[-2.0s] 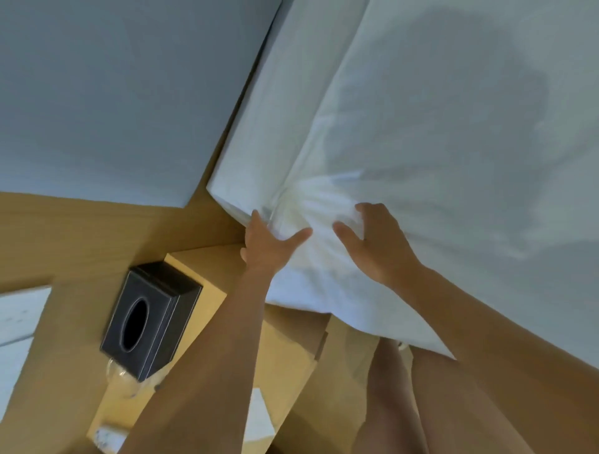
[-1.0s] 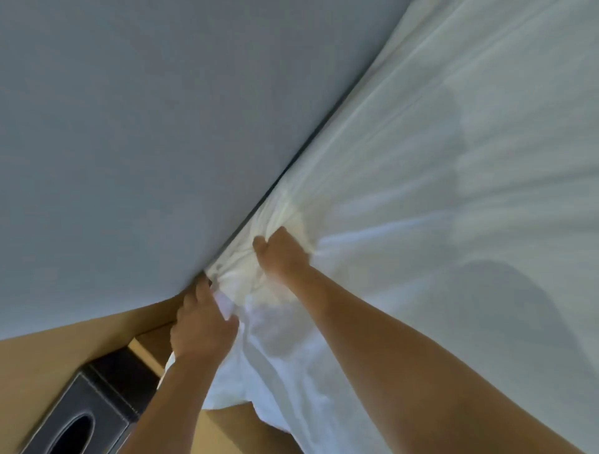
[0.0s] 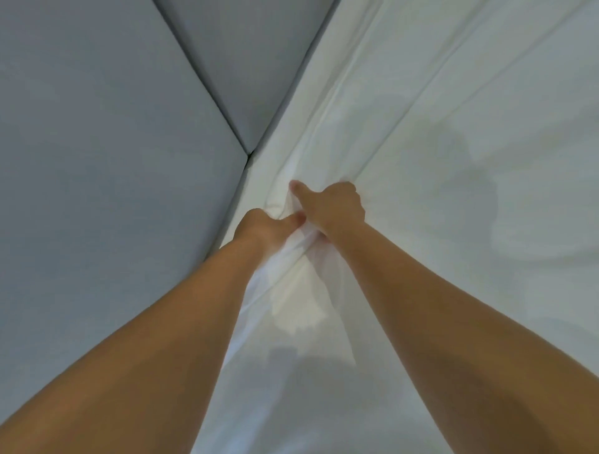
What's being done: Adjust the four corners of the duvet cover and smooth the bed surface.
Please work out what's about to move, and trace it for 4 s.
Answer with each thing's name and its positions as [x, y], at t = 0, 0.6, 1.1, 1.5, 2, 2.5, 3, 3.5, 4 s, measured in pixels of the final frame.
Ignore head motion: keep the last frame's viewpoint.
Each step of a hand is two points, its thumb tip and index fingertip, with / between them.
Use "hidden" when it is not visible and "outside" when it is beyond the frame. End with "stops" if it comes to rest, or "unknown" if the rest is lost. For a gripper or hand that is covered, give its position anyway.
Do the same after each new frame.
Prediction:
white duvet: [440, 215] [413, 213] [410, 305] [413, 357] [457, 442] outside outside outside outside
left hand: [309, 206]/[279, 229] [247, 212]/[243, 200] [255, 333]/[239, 290] [310, 435]/[302, 431] outside outside outside unknown
right hand: [291, 178]/[325, 197] [264, 217]/[267, 213] [297, 371]/[305, 322] [352, 382]/[361, 394] outside outside outside unknown

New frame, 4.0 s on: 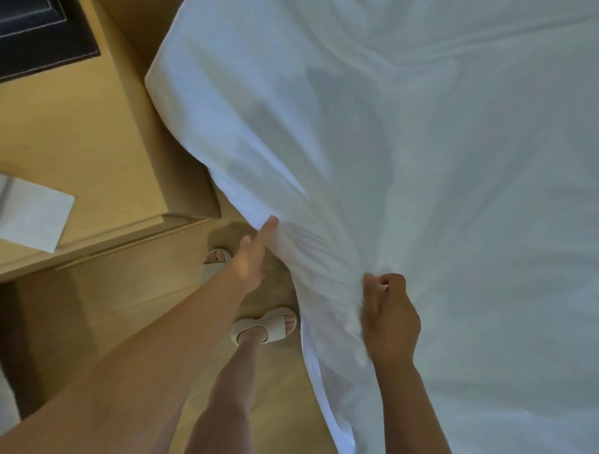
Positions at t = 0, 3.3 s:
white duvet: [421, 197] outside
left hand: [281, 214]/[278, 228] outside
right hand: [366, 273]/[375, 285] outside

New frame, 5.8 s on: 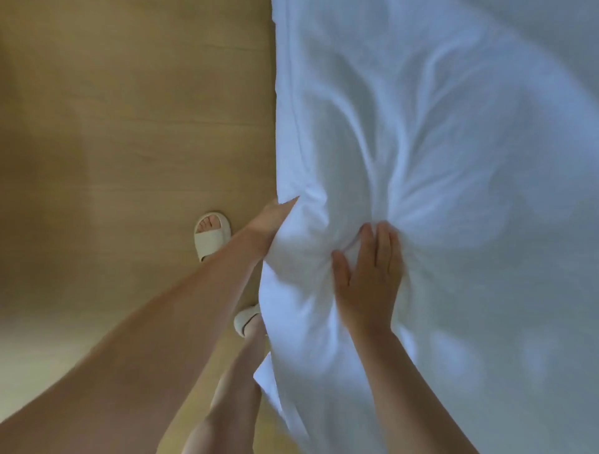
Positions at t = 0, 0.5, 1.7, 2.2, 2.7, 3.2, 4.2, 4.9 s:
white duvet: [440, 215] [434, 274] [435, 388] [423, 377] [419, 367] [437, 403] outside outside
left hand: [310, 198]/[312, 207] [310, 298]/[315, 295] [289, 451]/[289, 411] [309, 403]/[304, 398] [321, 425]/[306, 395] [296, 399]/[286, 388] outside outside
right hand: [338, 255]/[367, 233] [324, 337]/[347, 297] [353, 426]/outside [401, 432]/outside [352, 431]/[368, 439] outside outside outside

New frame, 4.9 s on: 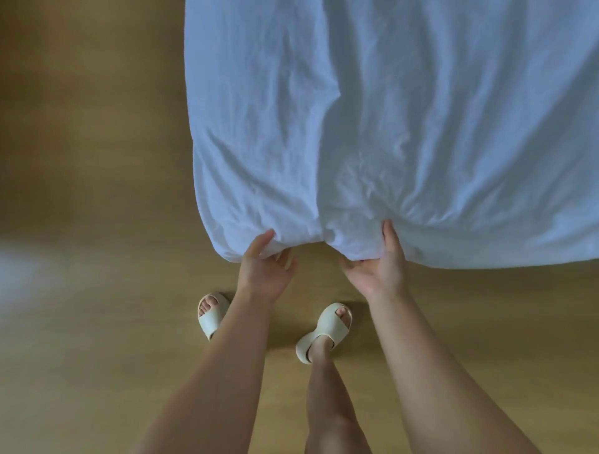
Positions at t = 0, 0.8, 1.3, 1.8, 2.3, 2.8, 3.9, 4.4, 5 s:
white duvet: [393, 122] [404, 107] [412, 82] [427, 80] [428, 102] [449, 120] outside outside [431, 130]
left hand: [279, 232]/[277, 226] [293, 174]/[305, 181] [285, 157]/[281, 172] [257, 194]/[251, 206] [344, 209]/[299, 143] [389, 215]/[377, 190] outside outside outside
right hand: [378, 217]/[358, 215] [330, 186]/[316, 174] [333, 158]/[323, 154] [318, 216]/[321, 196] [442, 188]/[413, 192] [471, 222]/[478, 225] outside outside outside

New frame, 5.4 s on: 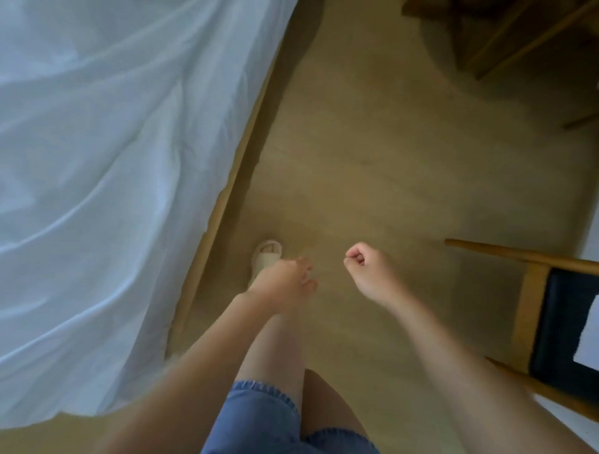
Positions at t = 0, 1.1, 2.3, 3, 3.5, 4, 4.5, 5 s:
white duvet: [108, 178] outside outside outside outside outside outside outside
left hand: [313, 280]/[307, 270] outside outside outside outside outside outside outside
right hand: [343, 260]/[343, 261] outside outside outside outside outside outside outside

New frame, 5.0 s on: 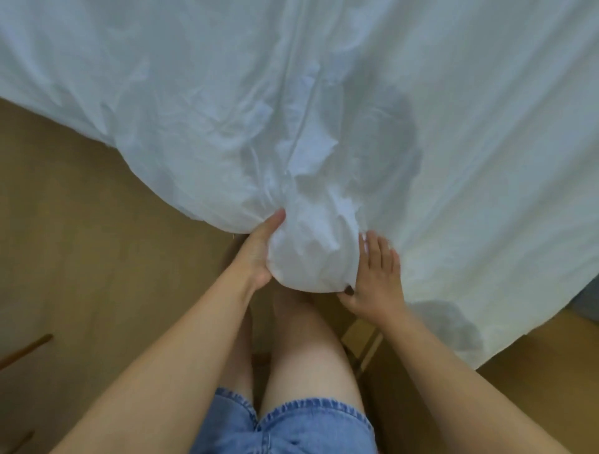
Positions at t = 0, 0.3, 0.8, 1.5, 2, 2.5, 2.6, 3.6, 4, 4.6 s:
white duvet: [356, 131] [353, 138] [360, 148] [354, 150] [345, 141] [271, 66] [242, 48] outside outside outside
left hand: [294, 212]/[304, 213] [289, 224]/[285, 217] [282, 228]/[282, 227] [270, 243]/[272, 244] [207, 200]/[217, 194] [136, 124]/[173, 127] [133, 125]/[166, 130] [23, 86]/[39, 88] [69, 128]/[66, 128] outside
right hand: [337, 285]/[360, 231] [373, 285]/[372, 229] [396, 276]/[392, 238] [395, 287]/[395, 239] [333, 261]/[349, 206] [168, 173]/[168, 116] [158, 169]/[170, 112] [73, 154]/[60, 88] [86, 157]/[81, 109] outside

